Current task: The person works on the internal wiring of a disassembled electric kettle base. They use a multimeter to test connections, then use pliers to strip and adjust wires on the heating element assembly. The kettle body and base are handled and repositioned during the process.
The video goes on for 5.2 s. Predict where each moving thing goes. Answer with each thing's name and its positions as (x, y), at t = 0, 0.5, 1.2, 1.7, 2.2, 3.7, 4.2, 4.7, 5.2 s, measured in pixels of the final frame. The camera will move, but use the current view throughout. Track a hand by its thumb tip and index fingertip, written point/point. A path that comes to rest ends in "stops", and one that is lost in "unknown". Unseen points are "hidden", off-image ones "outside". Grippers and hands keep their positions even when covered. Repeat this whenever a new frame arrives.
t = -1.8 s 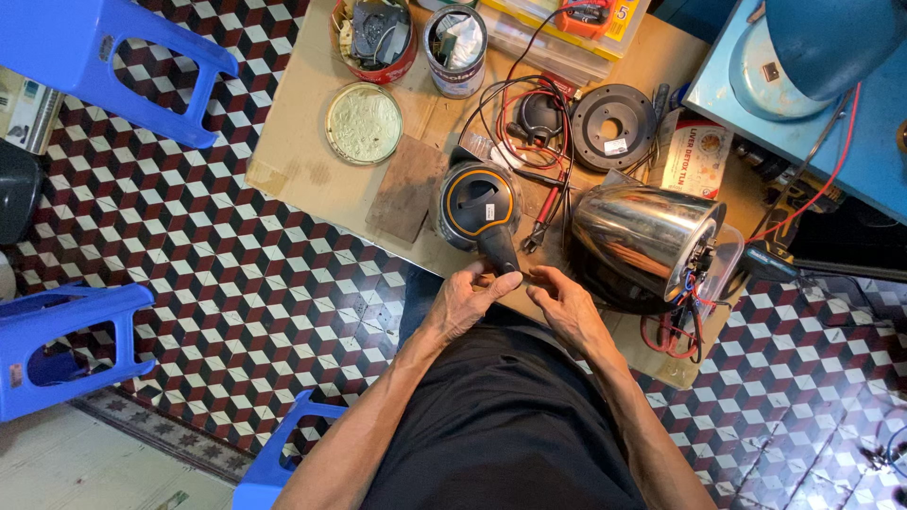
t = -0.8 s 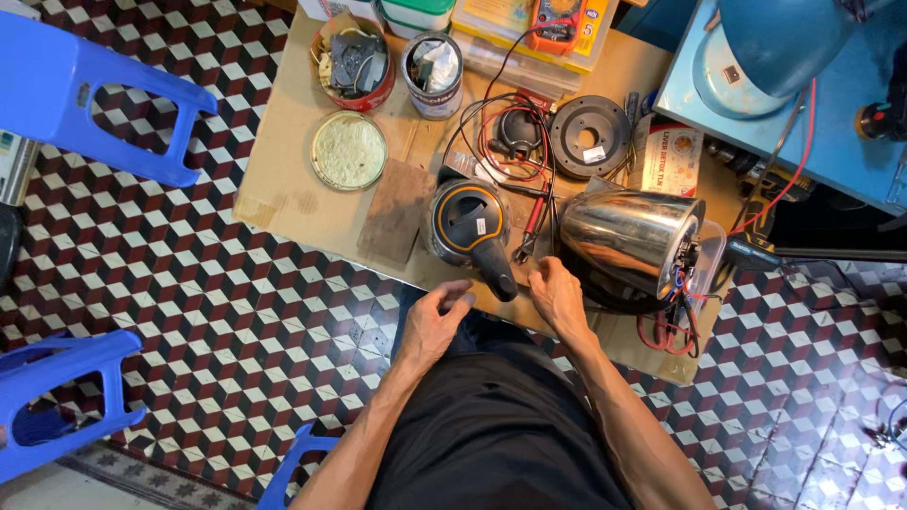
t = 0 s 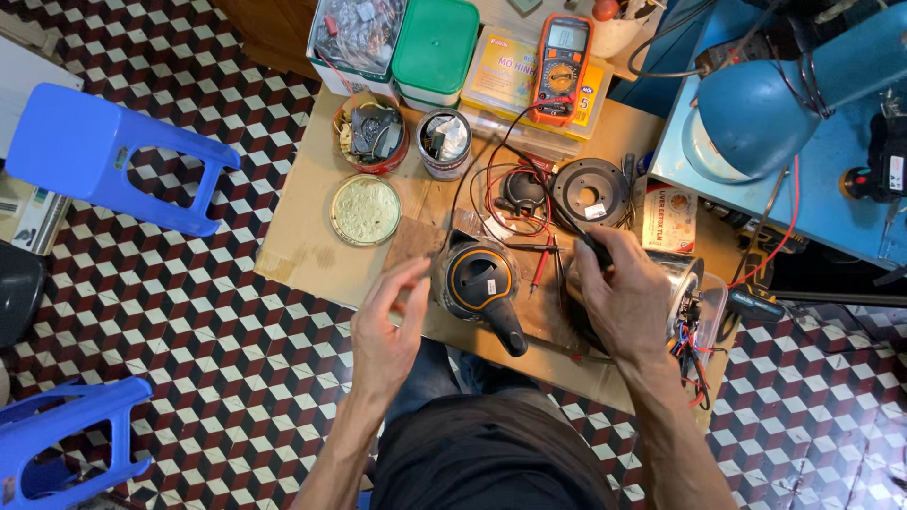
black power plug with cord: (594, 248) (355, 112) (372, 58) (429, 120) (473, 148) (400, 143) (428, 137) (419, 136) (441, 144)
red multimeter probe: (540, 266) (540, 266) (540, 266) (535, 250) (530, 230) (632, 208) (648, 196) (652, 218) (600, 203)
left hand: (426, 286)/(424, 260) (350, 139)/(340, 89) (374, 78)/(381, 74) (435, 131)/(432, 132) (487, 147)/(480, 168) (415, 118)/(423, 139) (424, 131)/(433, 156) (438, 141)/(448, 157) (449, 148)/(448, 153)
right hand: (578, 249)/(591, 237) (555, 167)/(600, 103) (552, 259)/(555, 258) (500, 229)/(507, 225) (523, 168)/(525, 161) (595, 174)/(603, 154) (613, 167)/(607, 149) (616, 191)/(622, 172) (568, 180)/(553, 173)

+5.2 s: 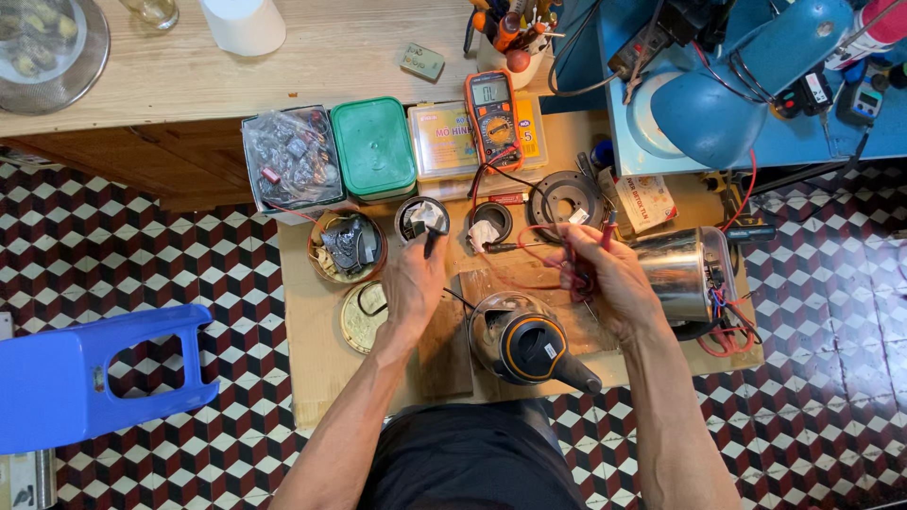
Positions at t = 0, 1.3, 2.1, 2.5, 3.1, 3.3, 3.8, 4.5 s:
black power plug with cord: (431, 241) (359, 295) (345, 293) (345, 291) (340, 295) (356, 298) (364, 295) (376, 291)
red multimeter probe: (608, 234) (481, 294) (458, 315) (460, 311) (475, 309) (438, 270) (384, 288) hidden
black multimeter probe: hidden (409, 248) (382, 294) (383, 292) (379, 317) (390, 337) (400, 329) (399, 314)
left hand: (443, 242)/(439, 244) (333, 285)/(367, 263) (325, 276)/(343, 271) (333, 276)/(348, 271) (328, 278)/(347, 277) (338, 289)/(353, 276) (351, 288)/(372, 269) (365, 286)/(382, 271)
right hand: (578, 232)/(555, 228) (432, 292)/(412, 273) (424, 313)/(415, 327) (424, 312)/(413, 322) (436, 290)/(423, 279) (411, 285)/(434, 247) (390, 299)/(388, 273) (390, 292)/(385, 271)

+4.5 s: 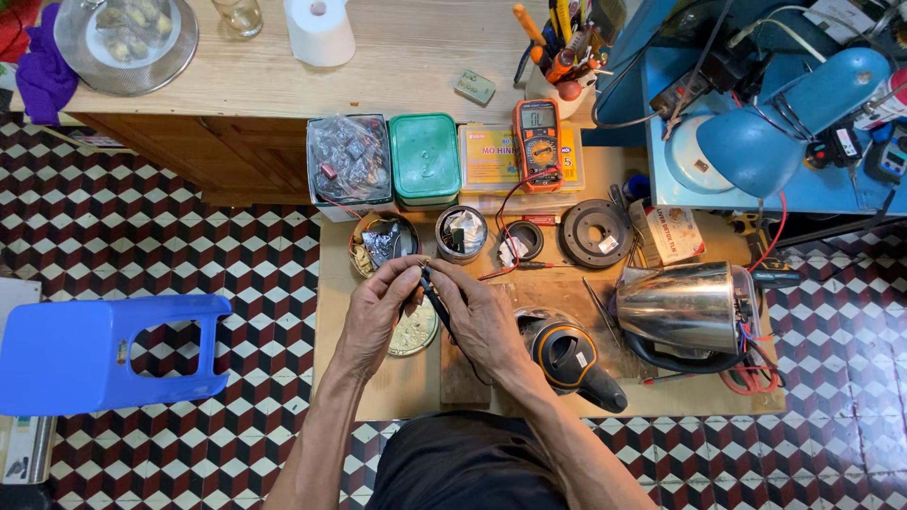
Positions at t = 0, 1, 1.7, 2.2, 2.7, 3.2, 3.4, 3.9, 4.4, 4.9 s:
glass kettle with black and orange lid: (560, 351) (560, 351) (560, 351) (552, 351) (540, 349) (543, 344) (539, 345) (535, 349) (534, 345) (528, 352)
black power plug with cord: (419, 280) (427, 280) (430, 285) (399, 281) (395, 281) (399, 278) (404, 281) (404, 286) (401, 292) (410, 290)
black multimeter probe: (438, 305) (455, 311) (452, 316) (426, 311) (425, 309) (429, 307) (432, 311) (430, 315) stops
left hand: (411, 274)/(426, 263) (419, 272)/(439, 260) (425, 275)/(439, 269) (399, 267)/(410, 265) (395, 270)/(403, 264) (398, 269)/(408, 264) (402, 271)/(411, 267) (403, 276)/(413, 272) (400, 281)/(409, 276) (406, 282)/(416, 276)
right hand: (437, 277)/(432, 261) (452, 280)/(454, 258) (456, 284)/(464, 250) (550, 394)/(583, 319) (543, 388)/(561, 310) (529, 361)/(585, 331) (523, 357)/(580, 339) (545, 390)/(547, 310) (521, 350)/(579, 329) (540, 390)/(542, 316)

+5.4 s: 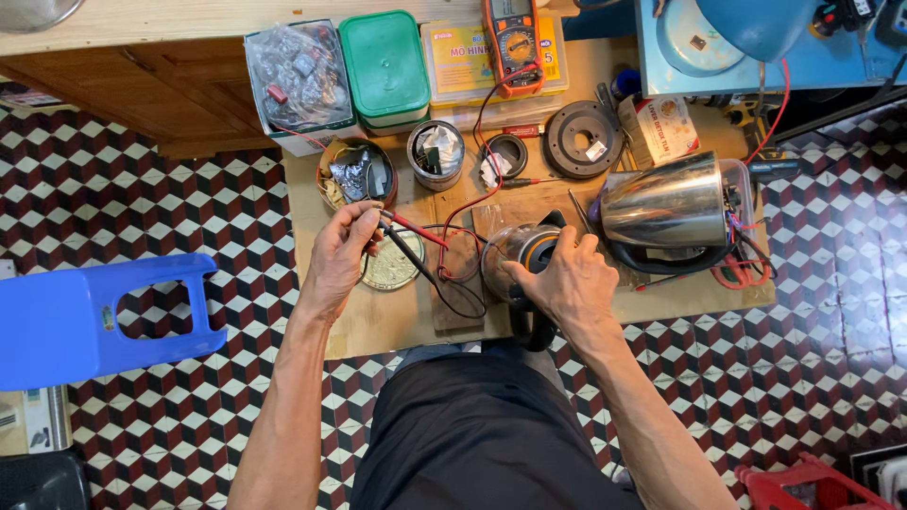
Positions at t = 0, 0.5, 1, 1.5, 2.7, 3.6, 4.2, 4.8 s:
glass kettle with black and orange lid: (524, 265) (539, 266) (536, 268) (652, 221) (317, 251) (344, 342) (332, 341) (332, 341)
stainless steel kettle with exposed wiring: (665, 208) (665, 208) (665, 208) (665, 208) (665, 208) (665, 208) (665, 208) (628, 212)
black power plug with cord: (376, 227) (372, 217) (372, 216) (356, 220) hidden hidden hidden (487, 222)
red multimeter probe: (415, 228) (415, 222) (419, 224) (403, 227) hidden (563, 322) hidden hidden
black multimeter probe: (405, 251) (404, 244) (406, 245) (390, 247) hidden (536, 351) (483, 210) (504, 212)
left hand: (371, 215)/(383, 208) (371, 208)/(382, 202) (373, 207)/(382, 201) (352, 211)/(364, 204) (529, 319)/(523, 300) (592, 371)/(591, 347) (467, 170)/(460, 174) (577, 203)/(555, 180)
right hand: (507, 268)/(570, 241) (633, 287)/(619, 283) (514, 341)/(525, 333) (617, 312)/(630, 312) (379, 309)/(372, 286) (397, 338)/(380, 321) (602, 277)/(607, 261) (689, 268)/(698, 256)

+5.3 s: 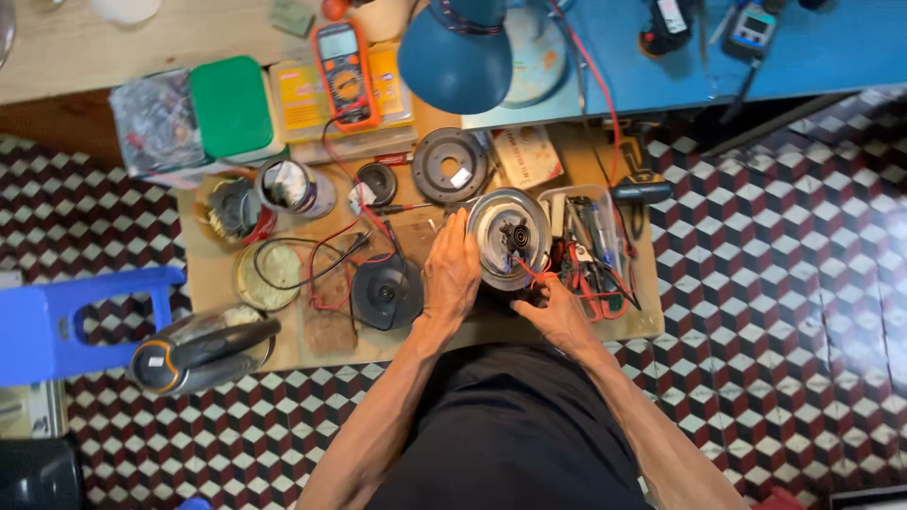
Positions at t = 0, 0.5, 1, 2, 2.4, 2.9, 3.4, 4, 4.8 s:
stainless steel kettle with exposed wiring: (506, 241) (452, 245) (442, 251) (534, 291) (545, 318) (505, 283) (443, 249) (446, 251) (413, 241)
thin metal tweezers: hidden hidden hidden (449, 254) (470, 246) (495, 237) stops
left hand: (469, 234)/(461, 207) (405, 224)/(409, 207) (426, 211)/(432, 200) (418, 261)/(429, 240) (464, 248)/(476, 239) (434, 269)/(436, 256) (373, 282)/(378, 270) (343, 232)/(336, 227) (304, 230)/(298, 230)
right hand: (515, 306)/(532, 280) (471, 330)/(465, 304) (471, 228)/(473, 210) (585, 305)/(573, 327) (595, 343)/(582, 355) (554, 290)/(555, 287) (488, 243)/(491, 237) (487, 255)/(489, 259) (457, 240)/(467, 230)

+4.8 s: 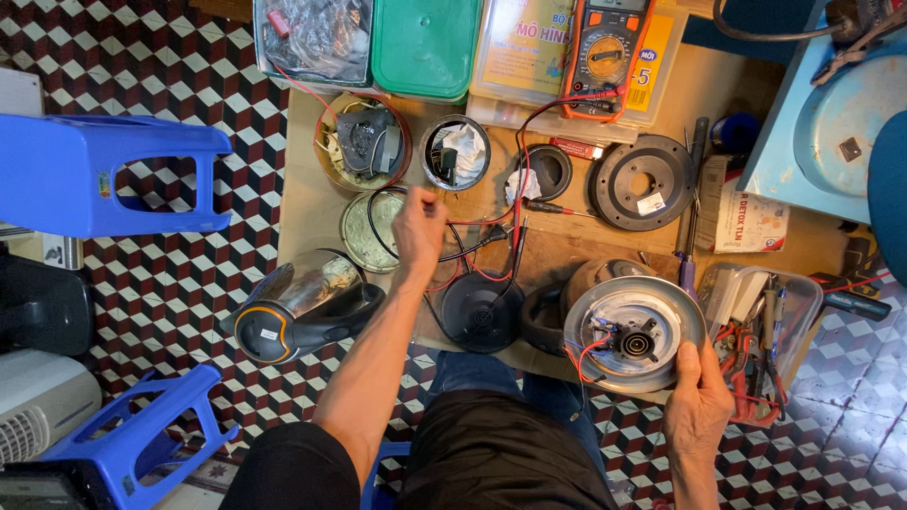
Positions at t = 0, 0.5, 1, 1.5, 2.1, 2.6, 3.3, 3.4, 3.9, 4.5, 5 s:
stainless steel kettle with exposed wiring: (629, 324) (629, 327) (632, 318) (642, 319) (675, 323) (705, 352) (729, 410) stops
left hand: (439, 199)/(431, 198) (414, 195)/(407, 192) (412, 182)/(407, 182) (405, 174)/(397, 177) (540, 270)/(534, 265) outside (720, 434)/(714, 427) (721, 433)/(714, 426) (723, 433)/(713, 424) (720, 428)/(713, 418) (725, 433)/(721, 426)
right hand: (690, 346)/(694, 322) (687, 349)/(693, 324) (687, 337)/(695, 312) (694, 332)/(702, 305) (720, 337)/(707, 314) (742, 364)/(729, 333) (761, 414)/(774, 395) (733, 401)/(720, 382) (721, 387)/(700, 379) (744, 360)/(736, 350) (733, 377)/(734, 364)

